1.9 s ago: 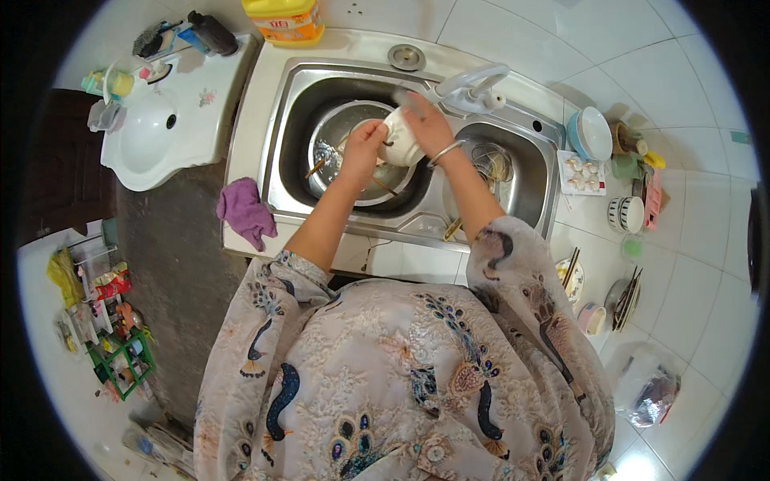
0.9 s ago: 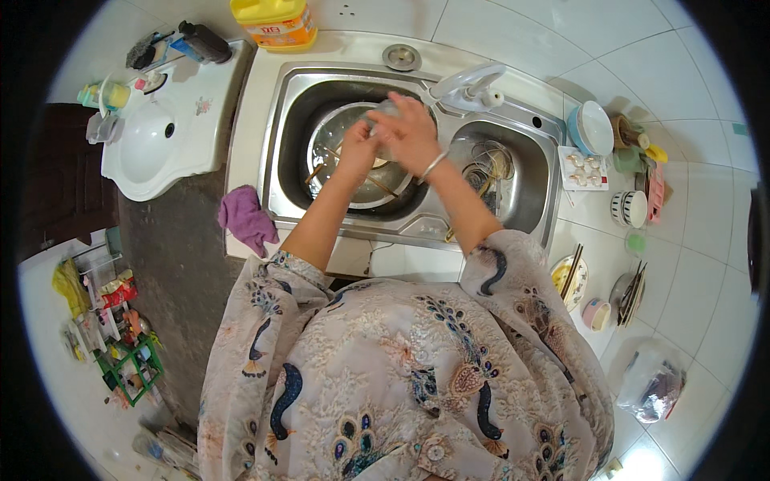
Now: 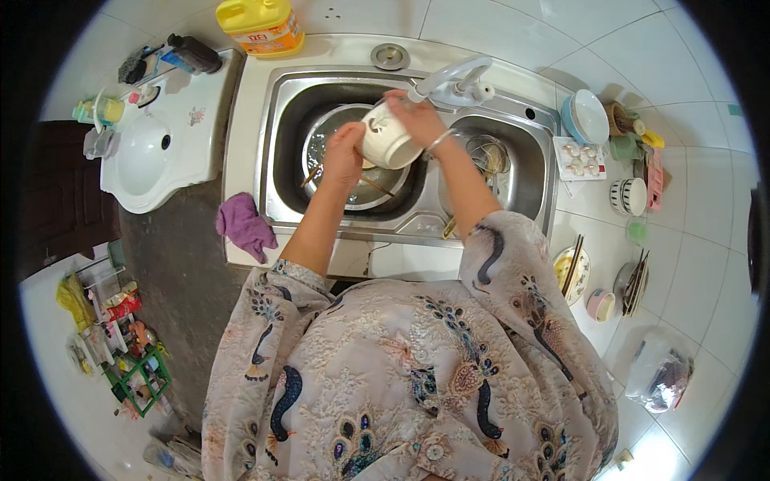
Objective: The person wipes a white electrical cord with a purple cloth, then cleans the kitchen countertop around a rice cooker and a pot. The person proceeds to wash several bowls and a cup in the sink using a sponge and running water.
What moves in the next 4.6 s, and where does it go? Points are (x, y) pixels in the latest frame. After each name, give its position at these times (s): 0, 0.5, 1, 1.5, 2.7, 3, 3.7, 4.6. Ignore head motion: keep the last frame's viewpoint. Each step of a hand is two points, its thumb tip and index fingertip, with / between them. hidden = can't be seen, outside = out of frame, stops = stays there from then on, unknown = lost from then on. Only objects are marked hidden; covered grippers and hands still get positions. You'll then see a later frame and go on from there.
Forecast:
cream ceramic bowl with dark motif: (391, 136) (413, 133) (383, 138) (372, 130) (395, 115) (390, 115) (379, 125) (393, 130)
gray dish sponge: (413, 97) (390, 110) (369, 123) (376, 120) (424, 107) (410, 109) hidden (377, 154)
left hand: (361, 125)/(368, 123) (395, 121)/(396, 108) (371, 132)/(376, 128) (342, 130)/(355, 120) (369, 120)/(379, 111) (368, 122)/(379, 115) (344, 127)/(358, 116) (375, 123)/(375, 119)
right hand: (389, 109)/(385, 102) (439, 104)/(429, 111) (374, 128)/(370, 112) (379, 137)/(380, 119) (421, 108)/(421, 99) (405, 117)/(408, 97) (420, 112)/(399, 112) (383, 169)/(384, 162)

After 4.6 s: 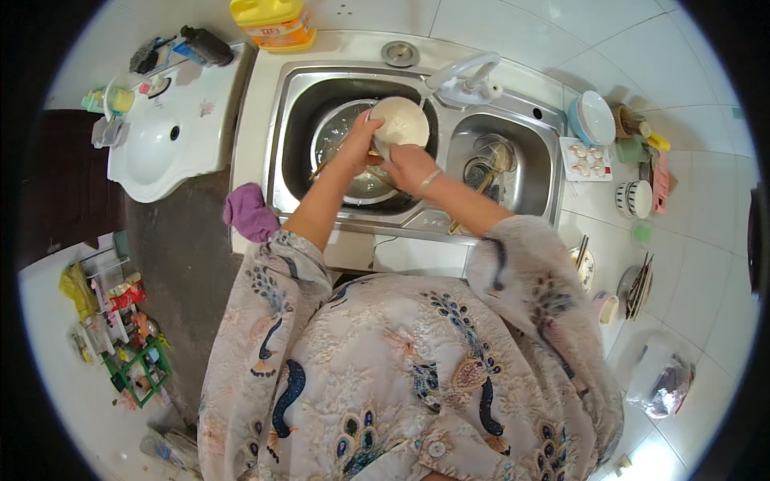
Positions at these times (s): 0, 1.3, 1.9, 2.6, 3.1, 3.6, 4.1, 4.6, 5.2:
cream ceramic bowl with dark motif: (398, 126) (394, 134) (395, 128) (398, 115) (394, 128) (402, 123) (387, 106) (392, 117) (384, 139)
gray dish sponge: (383, 149) (407, 147) (375, 147) (414, 93) (382, 107) (402, 98) (413, 119) (424, 142) (390, 164)
left hand: (380, 118)/(380, 115) (388, 117)/(388, 118) (375, 121)/(379, 120) (385, 109)/(392, 104) (390, 116)/(398, 115) (386, 107)/(393, 107) (353, 115)/(363, 107) (360, 112)/(373, 110) (372, 120)/(381, 132)
right hand: (389, 164)/(389, 158) (409, 161)/(406, 155) (383, 162)/(387, 157) (410, 101)/(405, 91) (390, 112)/(389, 102) (408, 104)/(403, 94) (416, 105)/(418, 97) (422, 104)/(408, 100) (397, 172)/(392, 163)

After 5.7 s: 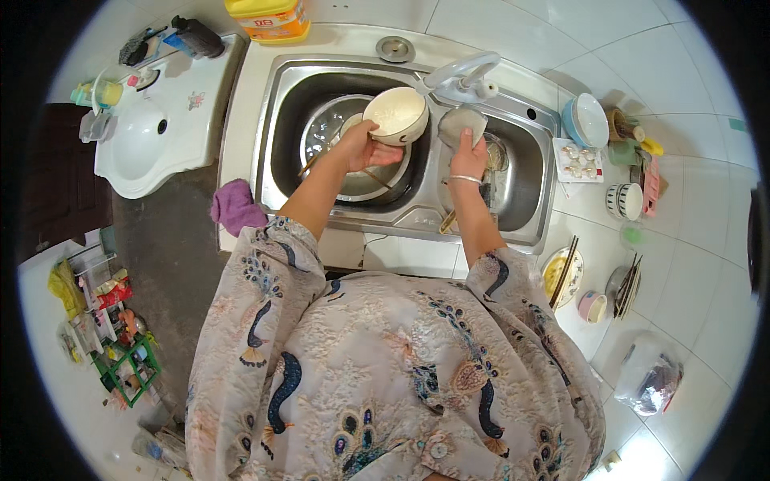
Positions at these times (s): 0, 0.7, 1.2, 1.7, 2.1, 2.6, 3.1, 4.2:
cream ceramic bowl with dark motif: (396, 115) (327, 105) (238, 106) stops
cream ceramic bowl with dark motif: (353, 127) (353, 127) (332, 116) (316, 113) (285, 114) (423, 106) (434, 108) (398, 84)
gray dish sponge: (462, 126) (382, 125) (368, 154) (373, 148) (377, 142) (384, 133) (373, 140) (371, 104)
left hand: (381, 123)/(391, 133) (307, 128)/(294, 99) (247, 129)/(256, 126) (236, 135)/(252, 137) (352, 129)/(349, 130) (380, 109)/(380, 110) (371, 115)/(370, 113) (375, 117)/(378, 113)
right hand: (464, 129)/(460, 125) (384, 131)/(385, 126) (375, 163)/(375, 159) (371, 152)/(375, 149) (388, 130)/(390, 130) (391, 149)/(393, 144) (379, 153)/(381, 149) (382, 114)/(378, 100)

